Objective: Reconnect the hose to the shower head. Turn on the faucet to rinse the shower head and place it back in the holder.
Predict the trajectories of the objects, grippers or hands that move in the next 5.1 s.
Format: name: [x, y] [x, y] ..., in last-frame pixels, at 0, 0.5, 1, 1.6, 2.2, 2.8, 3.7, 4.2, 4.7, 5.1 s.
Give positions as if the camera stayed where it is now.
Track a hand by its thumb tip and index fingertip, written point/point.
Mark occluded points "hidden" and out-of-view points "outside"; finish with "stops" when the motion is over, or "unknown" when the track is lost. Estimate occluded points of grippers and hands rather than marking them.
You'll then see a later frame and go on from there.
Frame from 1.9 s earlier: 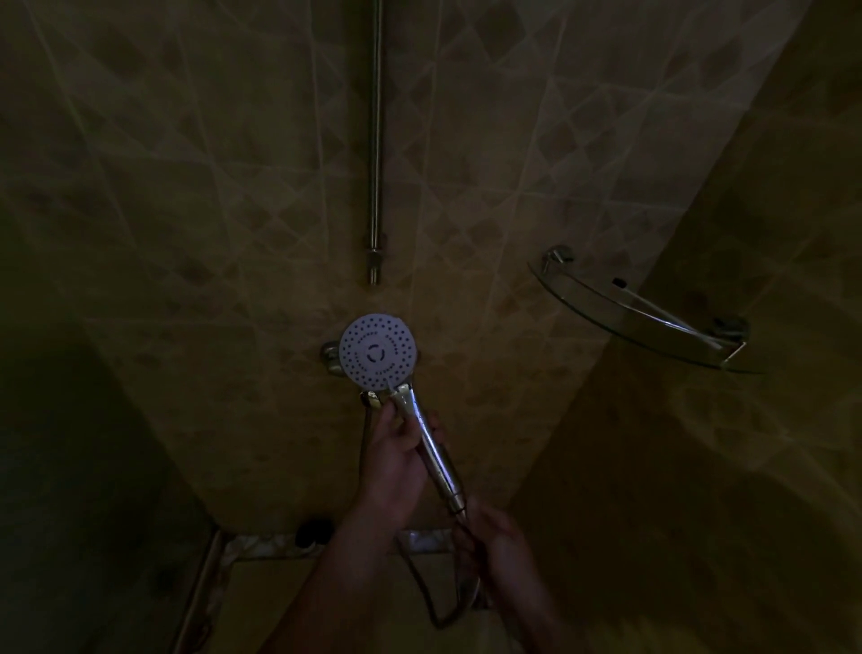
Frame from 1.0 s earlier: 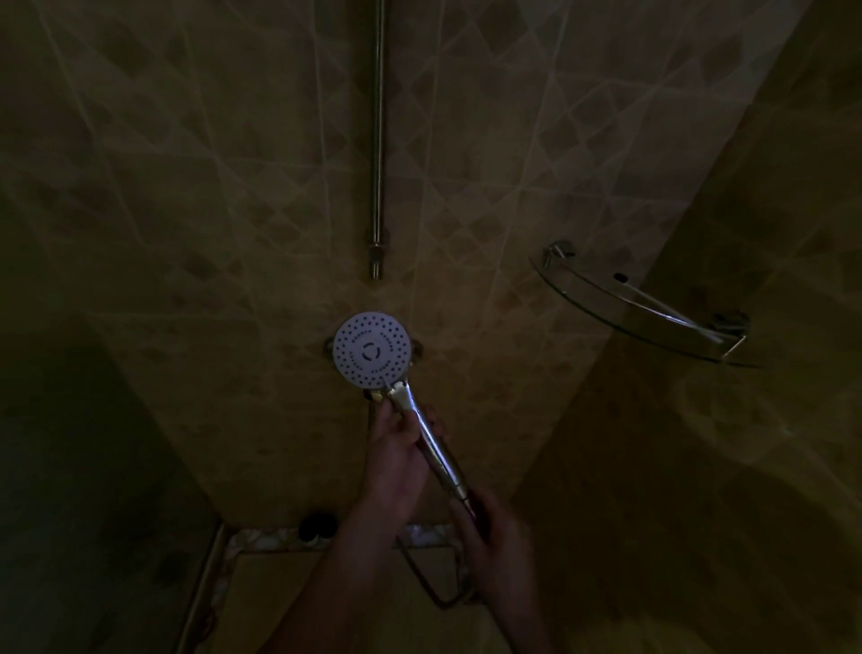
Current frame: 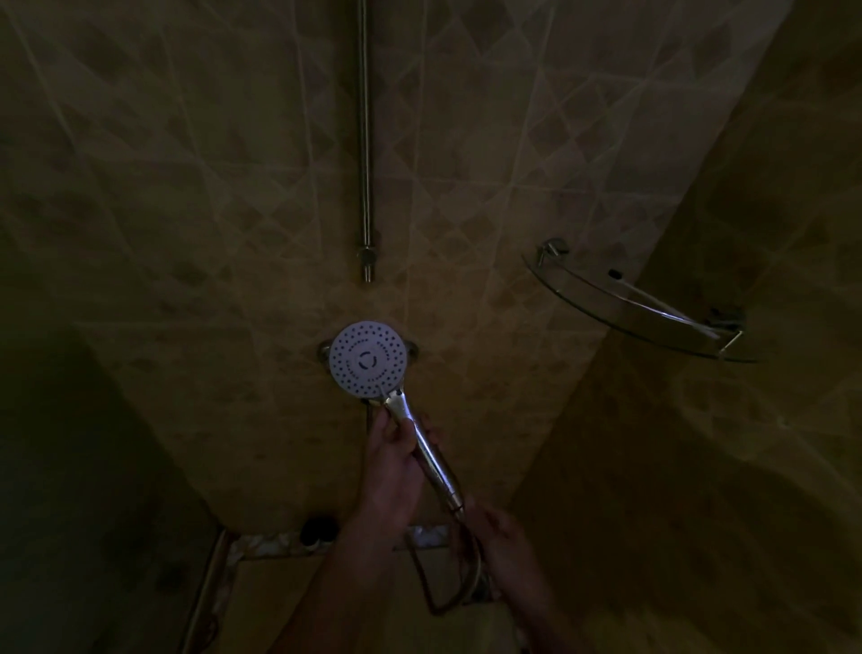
chrome handheld shower head: [393, 398] [393, 391] [392, 395] [448, 414] [468, 423] [481, 419] [528, 436] [524, 439] [533, 446] [531, 443]
flexible metal shower hose: [435, 611] [432, 611] [432, 606] [464, 632] [468, 609] [374, 529] [446, 537] [414, 556] [434, 545] [437, 536]
left hand: [416, 420]/[408, 394] [420, 416]/[411, 391] [419, 421]/[409, 394] [460, 443]/[471, 428] [481, 447]/[484, 453] [349, 387]/[364, 402] [373, 380]/[381, 391] [365, 380]/[381, 404] stops
right hand: [459, 501]/[451, 534] [451, 498]/[450, 528] [451, 501]/[442, 503] [479, 510]/[464, 530] [485, 470]/[455, 488] [459, 438]/[446, 456] [528, 430]/[504, 460] [532, 437]/[500, 474] [540, 443]/[511, 469] [540, 442]/[512, 469]

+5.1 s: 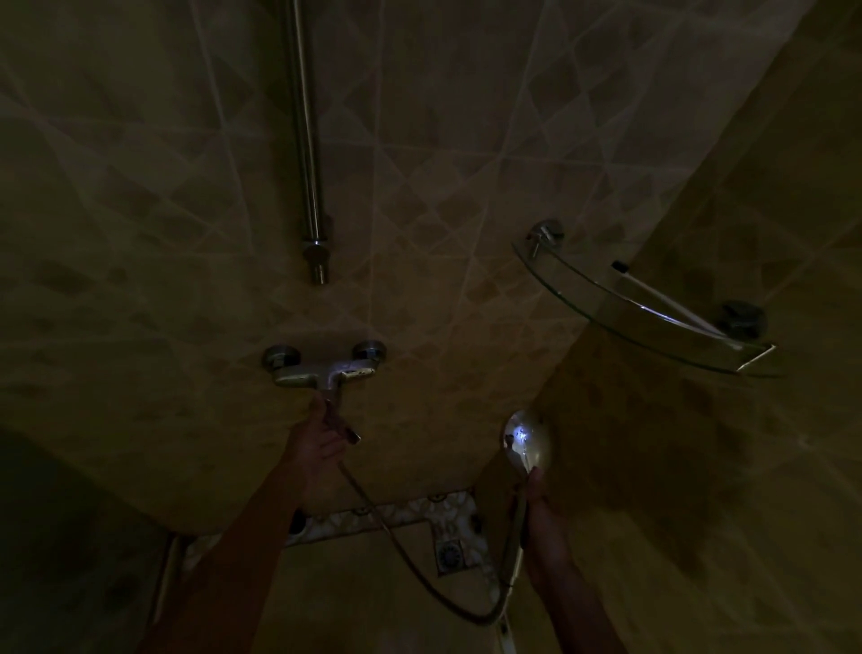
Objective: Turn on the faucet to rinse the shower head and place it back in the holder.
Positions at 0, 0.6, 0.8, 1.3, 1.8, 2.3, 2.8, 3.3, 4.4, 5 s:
chrome handheld shower head: [525, 465] [528, 462] [527, 461] [524, 458] [520, 457] [518, 455] [520, 458] [519, 460] [504, 461] [504, 462]
flexible metal shower hose: [426, 585] [397, 600] [403, 593] [408, 583] [390, 594] [402, 580] [393, 588] stops
right hand: [536, 466]/[505, 493] [539, 464]/[504, 492] [537, 463]/[501, 491] [535, 462]/[504, 496] [529, 459]/[497, 487] [533, 459]/[504, 492] [532, 456]/[497, 486] [533, 458]/[498, 482] [516, 459]/[484, 484] [520, 463]/[486, 498]

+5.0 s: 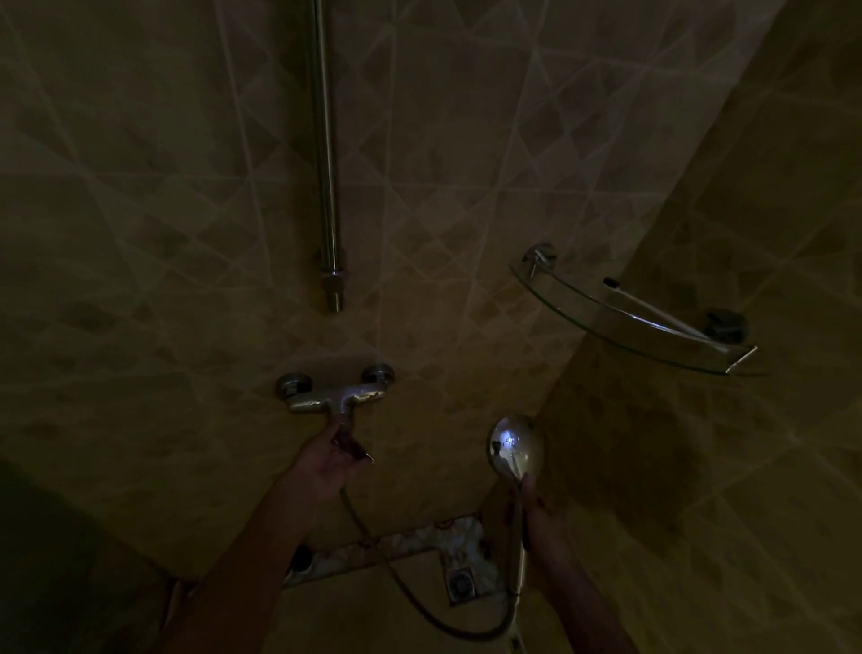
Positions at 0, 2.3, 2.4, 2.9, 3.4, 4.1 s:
chrome handheld shower head: [517, 473] [534, 414] [543, 405] [518, 355] [480, 205] outside
flexible metal shower hose: [415, 603] outside [490, 643] [493, 589] [442, 427] [450, 234]
chrome faucet lever: [354, 446] [378, 452] [378, 452] [378, 452] hidden hidden
left hand: [347, 422]/[359, 433] [515, 535]/[526, 532] [517, 527]/[526, 526] [507, 474]/[511, 463] [461, 346]/[459, 321] [474, 84]/[489, 105]
right hand: [533, 473]/[503, 511] [546, 407]/[508, 429] [548, 396]/[510, 417] [512, 359]/[501, 390] [463, 212]/[452, 221] outside

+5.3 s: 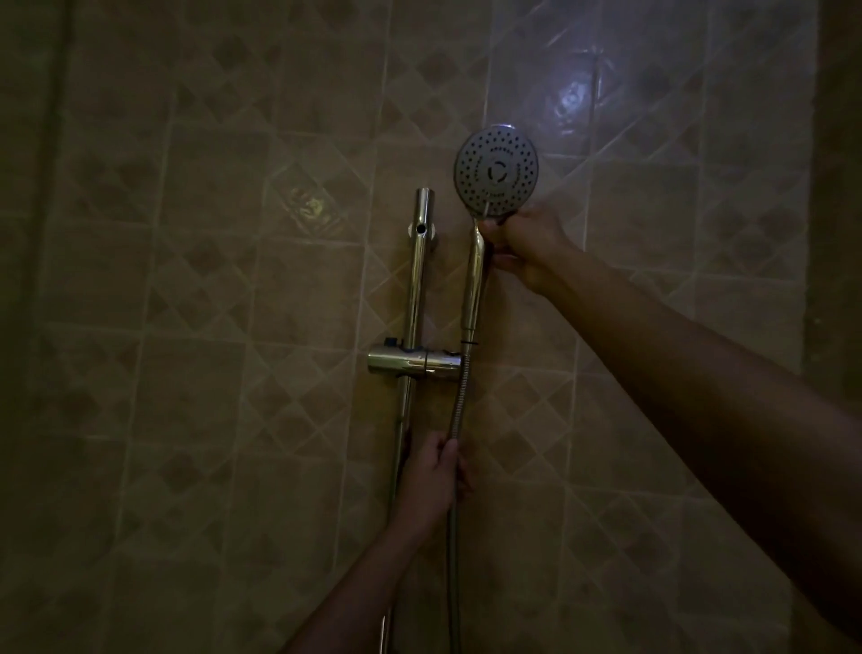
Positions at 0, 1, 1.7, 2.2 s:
chrome handheld shower head: [485, 218] [461, 242] stops
flexible metal shower hose: [453, 553] [444, 578] [443, 590] [432, 603]
left hand: [454, 441]/[465, 454] [438, 457]/[445, 466] [449, 453]/[456, 463] [438, 457]/[446, 462]
right hand: [483, 233]/[482, 212] [457, 253]/[451, 240] [460, 254]/[452, 247] [455, 254]/[450, 259]

